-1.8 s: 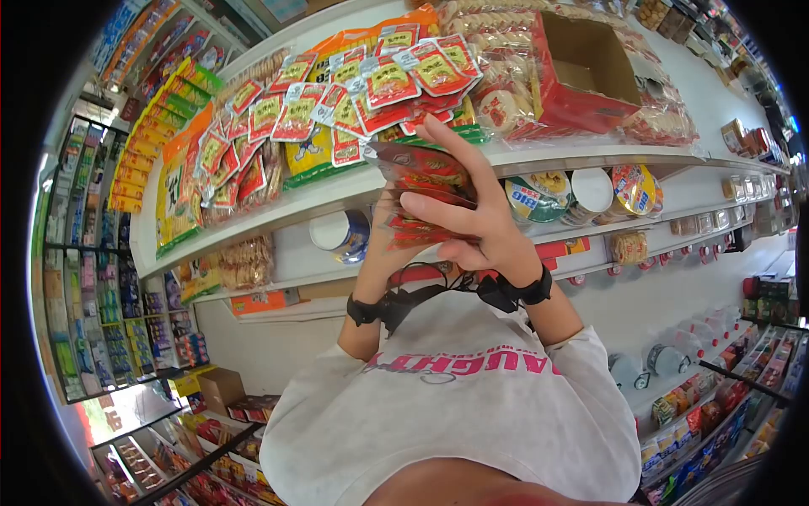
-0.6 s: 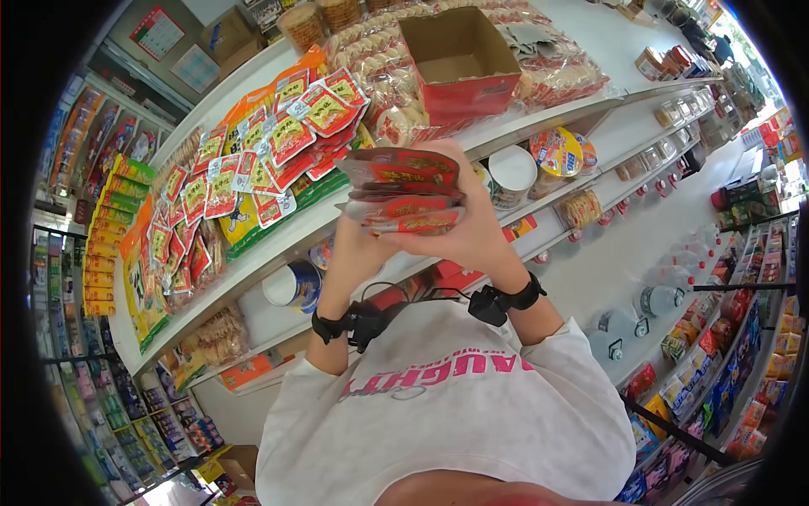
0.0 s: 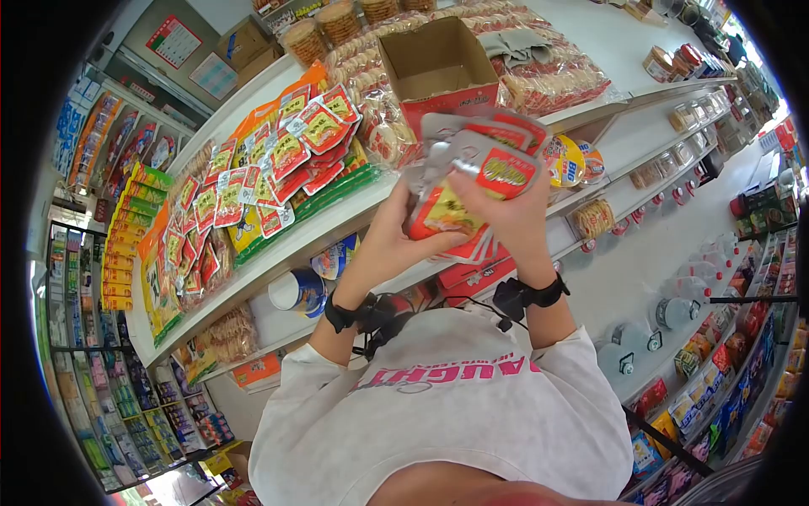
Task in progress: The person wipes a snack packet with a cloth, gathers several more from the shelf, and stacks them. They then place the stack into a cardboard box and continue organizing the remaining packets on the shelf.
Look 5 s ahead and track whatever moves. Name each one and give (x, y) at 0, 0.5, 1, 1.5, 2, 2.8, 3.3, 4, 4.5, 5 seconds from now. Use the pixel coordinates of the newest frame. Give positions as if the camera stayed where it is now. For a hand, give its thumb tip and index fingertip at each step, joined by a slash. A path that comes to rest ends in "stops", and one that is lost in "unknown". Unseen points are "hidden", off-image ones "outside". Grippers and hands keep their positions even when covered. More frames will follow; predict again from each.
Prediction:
stack of red snack packets: (470, 177) (484, 180) (469, 163) (391, 175) (358, 201) (402, 167) (374, 184) (375, 170) (429, 155) (520, 98)
left hand: (463, 238)/(437, 177) (458, 222)/(425, 177) (446, 248)/(392, 171) (365, 217)/(378, 183) (355, 240)/(358, 198) (396, 203)/(385, 177) (315, 216)/(294, 162) (391, 227)/(335, 155) (350, 180)/(321, 142) (411, 142)/(398, 96)
right hand: (452, 179)/(480, 133) (469, 183)/(488, 158) (470, 150)/(482, 132) (366, 195)/(387, 146) (352, 170)/(373, 111) (404, 168)/(427, 132) (385, 175)/(401, 149) (364, 171)/(377, 148) (424, 147)/(442, 127) (512, 83)/(548, 73)

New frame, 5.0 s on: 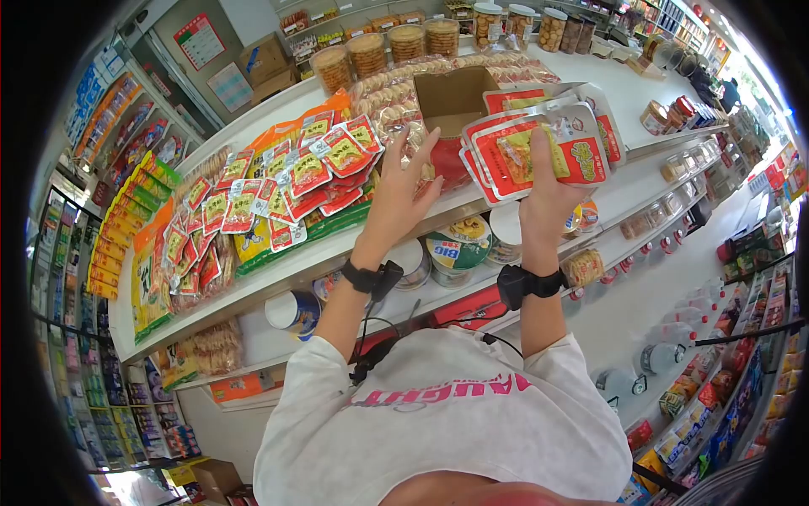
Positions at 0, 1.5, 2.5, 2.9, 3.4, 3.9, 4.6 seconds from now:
stack of red snack packets: (541, 145) (480, 143) (471, 131) (469, 133) (467, 130) (458, 127) (455, 123)
open red cardboard box: (455, 114) (498, 148) (493, 131) (491, 131) (481, 121) (475, 120) (474, 121)
left hand: (436, 176)/(432, 132) (469, 214)/(456, 161) (470, 210)/(463, 158) (471, 217)/(470, 166) (463, 210)/(460, 155) (461, 208)/(453, 151) (295, 220)/(300, 213)
right hand: (537, 132)/(565, 126) (465, 127)/(496, 109) (482, 134)/(501, 116) (485, 137)/(498, 125) (476, 114)/(485, 122) (465, 110)/(483, 98) (476, 200)/(462, 195)

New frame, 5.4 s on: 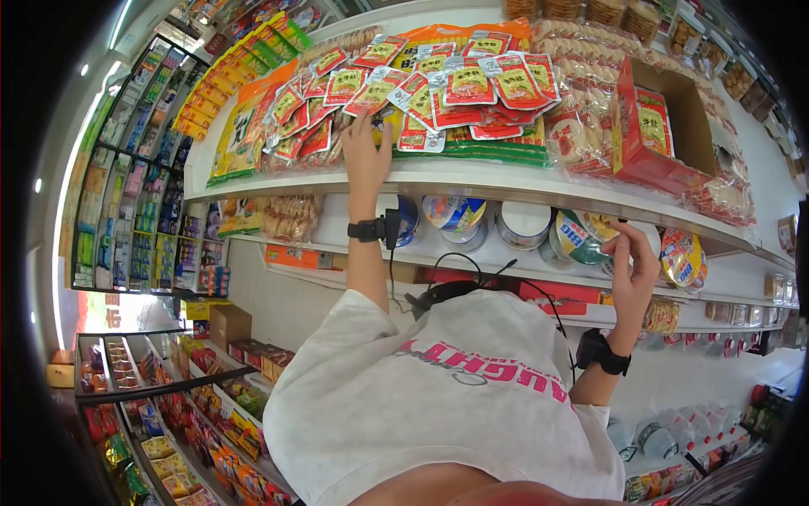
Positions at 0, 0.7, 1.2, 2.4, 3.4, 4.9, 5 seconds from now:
stack of red snack packets: (374, 92) (463, 182) (305, 228) (276, 201) (279, 192) (347, 172) (344, 177)
left hand: (386, 128)/(369, 114) (466, 254)/(473, 234) (318, 227)/(314, 200) (277, 208)/(285, 183) (270, 193)/(276, 177) (333, 174)/(345, 162) (330, 167)/(356, 153)
right hand: (621, 237)/(613, 225) (522, 189)/(509, 173) (336, 217)/(338, 192) (303, 174)/(290, 170) (285, 145)/(276, 138) (378, 137)/(382, 115) (364, 151)/(375, 125)

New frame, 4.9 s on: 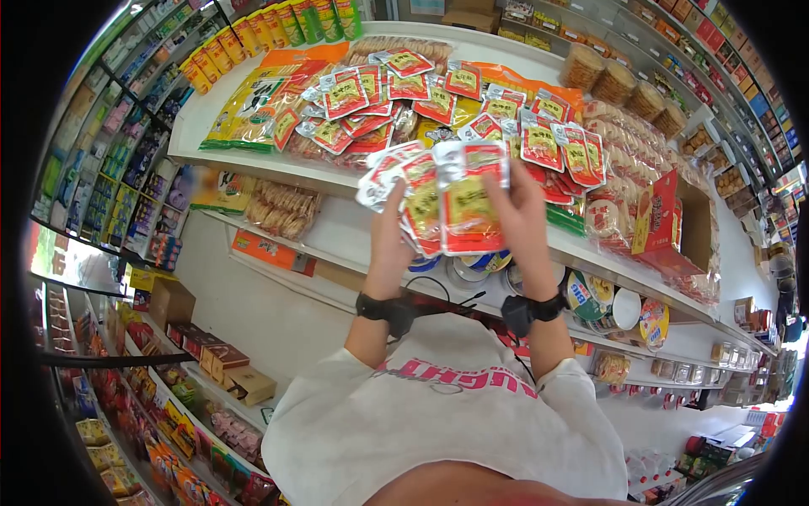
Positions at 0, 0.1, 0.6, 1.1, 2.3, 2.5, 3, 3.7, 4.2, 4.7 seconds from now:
stack of red snack packets: (442, 199) (442, 204) (436, 190) (433, 164) (442, 184) (441, 202) (562, 243) (622, 291) (680, 276) (744, 285)
left hand: (398, 188)/(406, 178) (409, 183)/(432, 175) (424, 180)/(419, 168) (436, 170)/(405, 135) (451, 200)/(433, 160) (463, 216)/(448, 167) (535, 268)/(526, 219) (605, 279)/(607, 269) (640, 276)/(637, 283) (666, 269)/(674, 242)
right hand: (491, 177)/(494, 155) (466, 183)/(477, 159) (444, 188)/(463, 162) (447, 188)/(456, 156) (452, 204)/(458, 166) (449, 227)/(456, 181) (555, 270)/(590, 240) (632, 307)/(656, 284) (679, 287)/(696, 272) (741, 276)/(748, 281)

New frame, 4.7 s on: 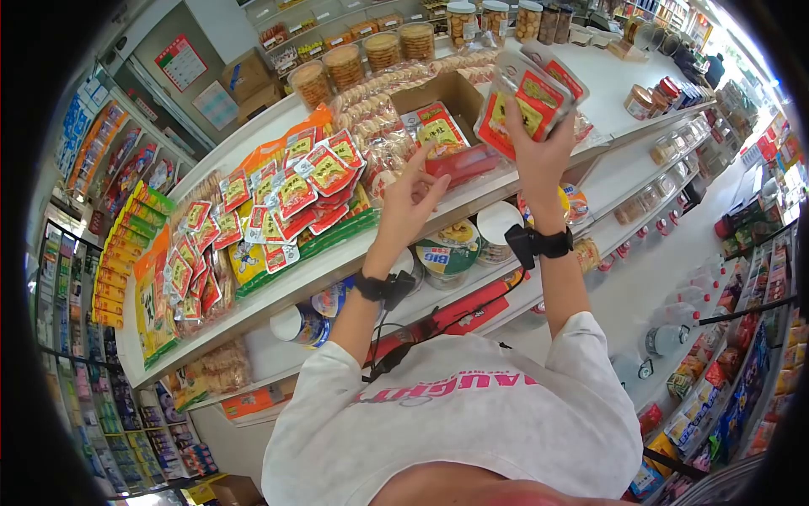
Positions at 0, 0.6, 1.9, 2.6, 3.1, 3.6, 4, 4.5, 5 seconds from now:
stack of red snack packets: (528, 101) (484, 121) (483, 123) (481, 138) (486, 138) (485, 137) (486, 127) (486, 129) (480, 124)
open red cardboard box: (442, 124) (464, 147) stops
left hand: (443, 181)/(432, 151) (461, 204)/(454, 201) (461, 206)/(454, 204) (461, 202)/(456, 199) (460, 207)/(456, 204) stops
right hand: (507, 101)/(536, 90) (474, 132)/(507, 121) (491, 131)/(502, 117) (506, 144)/(508, 123) (510, 130)/(508, 122) (505, 134)/(513, 125) (508, 117)/(510, 107) (510, 111)/(512, 101) (493, 110)/(499, 106)

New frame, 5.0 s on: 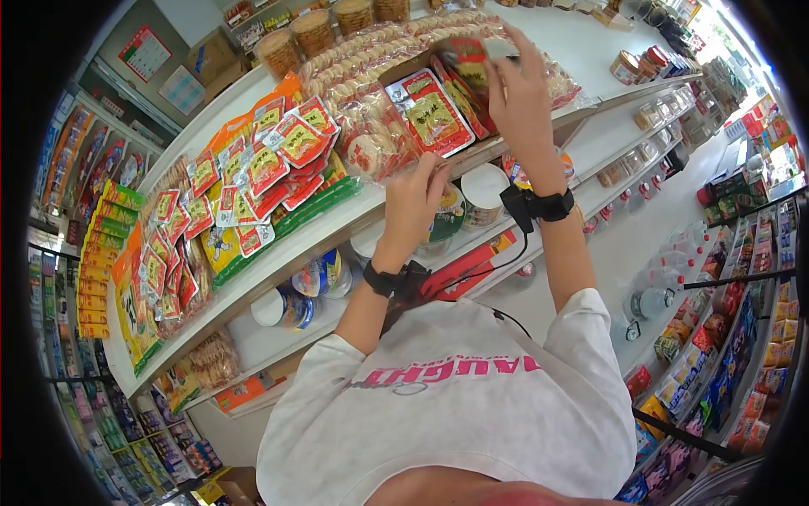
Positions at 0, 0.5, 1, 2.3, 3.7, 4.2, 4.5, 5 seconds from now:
stack of red snack packets: (468, 81) (463, 83) (458, 94) (465, 99) (463, 83) (439, 71) (439, 71) hidden
open red cardboard box: (445, 106) (443, 109) (444, 107) (445, 107) (446, 93) (424, 83) (363, 92) (363, 92)
left hand: (447, 169)/(440, 171) (448, 170)/(440, 173) (447, 170)/(439, 170) (447, 172)/(440, 171) (431, 175)/(407, 128) (301, 212)/(284, 192) (250, 251)/(240, 241) (223, 287)/(217, 282)
right hand: (483, 65)/(489, 62) (486, 67)/(485, 55) (462, 74)/(477, 73) (482, 97)/(487, 93) (458, 90)/(472, 74) (442, 75)/(449, 75) (424, 94)/(434, 69) (386, 106)/(380, 84)

